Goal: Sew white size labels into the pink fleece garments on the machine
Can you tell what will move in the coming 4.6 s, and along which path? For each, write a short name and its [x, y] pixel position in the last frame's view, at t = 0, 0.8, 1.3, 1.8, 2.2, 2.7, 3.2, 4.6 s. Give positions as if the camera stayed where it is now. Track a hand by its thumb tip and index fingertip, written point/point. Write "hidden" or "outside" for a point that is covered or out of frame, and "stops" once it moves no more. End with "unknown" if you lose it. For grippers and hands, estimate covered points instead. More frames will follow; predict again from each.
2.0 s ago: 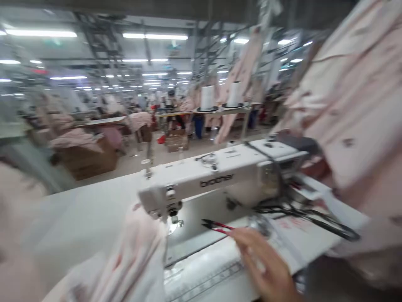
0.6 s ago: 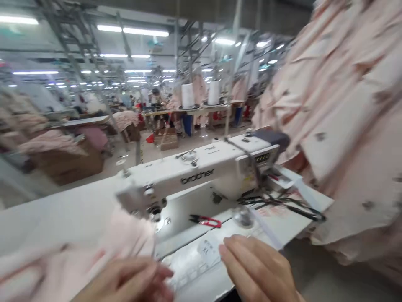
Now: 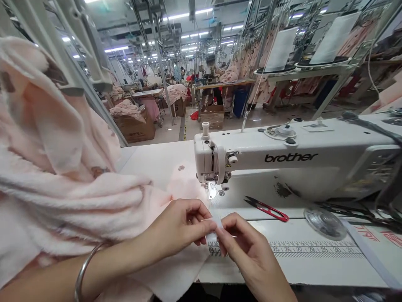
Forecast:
pink fleece garment: [82, 197] [103, 196] [106, 199] [119, 201] [119, 201] [119, 201] [118, 203] [123, 201]
white size label: [215, 231] [201, 211] [196, 204] [207, 203] stops
left hand: [220, 226]/[212, 229] [175, 180]/[181, 179] [194, 198]/[197, 200] [207, 201]/[202, 207] [205, 202]/[202, 206] [202, 203]/[202, 206] [196, 221]/[205, 208] [198, 228]/[210, 208]
right hand: [221, 226]/[222, 239] [212, 250]/[210, 253] [208, 235]/[209, 223] [215, 220]/[214, 210] [215, 221]/[212, 207] stops

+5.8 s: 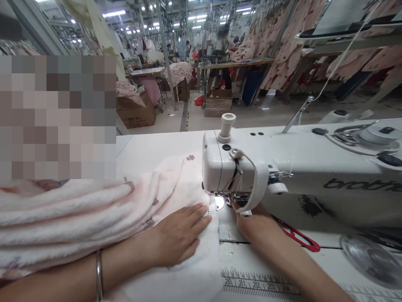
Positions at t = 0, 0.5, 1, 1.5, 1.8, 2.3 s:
pink fleece garment: [100, 210] [101, 210] [102, 208] [101, 208] [101, 208] [108, 199]
white size label: [211, 211] [210, 211] [210, 210] [209, 204] [209, 202] [209, 198]
left hand: [197, 240]/[211, 219] [197, 240]/[211, 219] [197, 240]/[211, 218] [198, 234]/[211, 213] [198, 231]/[210, 210] [198, 220]/[210, 208]

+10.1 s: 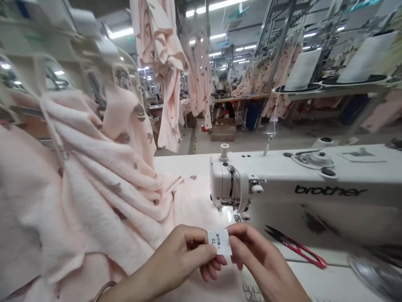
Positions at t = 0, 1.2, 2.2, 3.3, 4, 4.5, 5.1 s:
pink fleece garment: [110, 197] [110, 197] [110, 197] [129, 197] stops
white size label: [219, 242] [223, 231] [222, 234] [223, 235] [223, 237] [219, 222] [216, 219]
left hand: [221, 249]/[225, 267] [220, 225]/[217, 229] [222, 229]/[218, 233] [211, 258]/[224, 242] [209, 259]/[226, 242] [208, 241]/[221, 228] [209, 236]/[221, 223]
right hand: [232, 234]/[228, 242] [238, 266]/[234, 254] [233, 262]/[228, 240] [235, 263]/[229, 241] [241, 256]/[231, 237] unknown

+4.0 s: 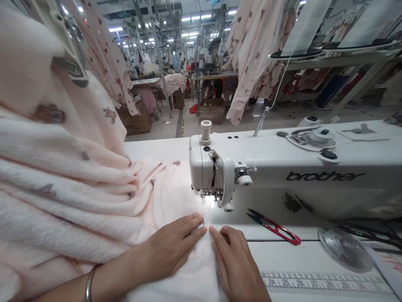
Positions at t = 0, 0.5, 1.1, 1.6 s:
white size label: [205, 223] [202, 209] [199, 205] [200, 200]
left hand: [190, 247]/[208, 229] [190, 229]/[203, 215] [190, 225]/[204, 210] [190, 216]/[202, 206]

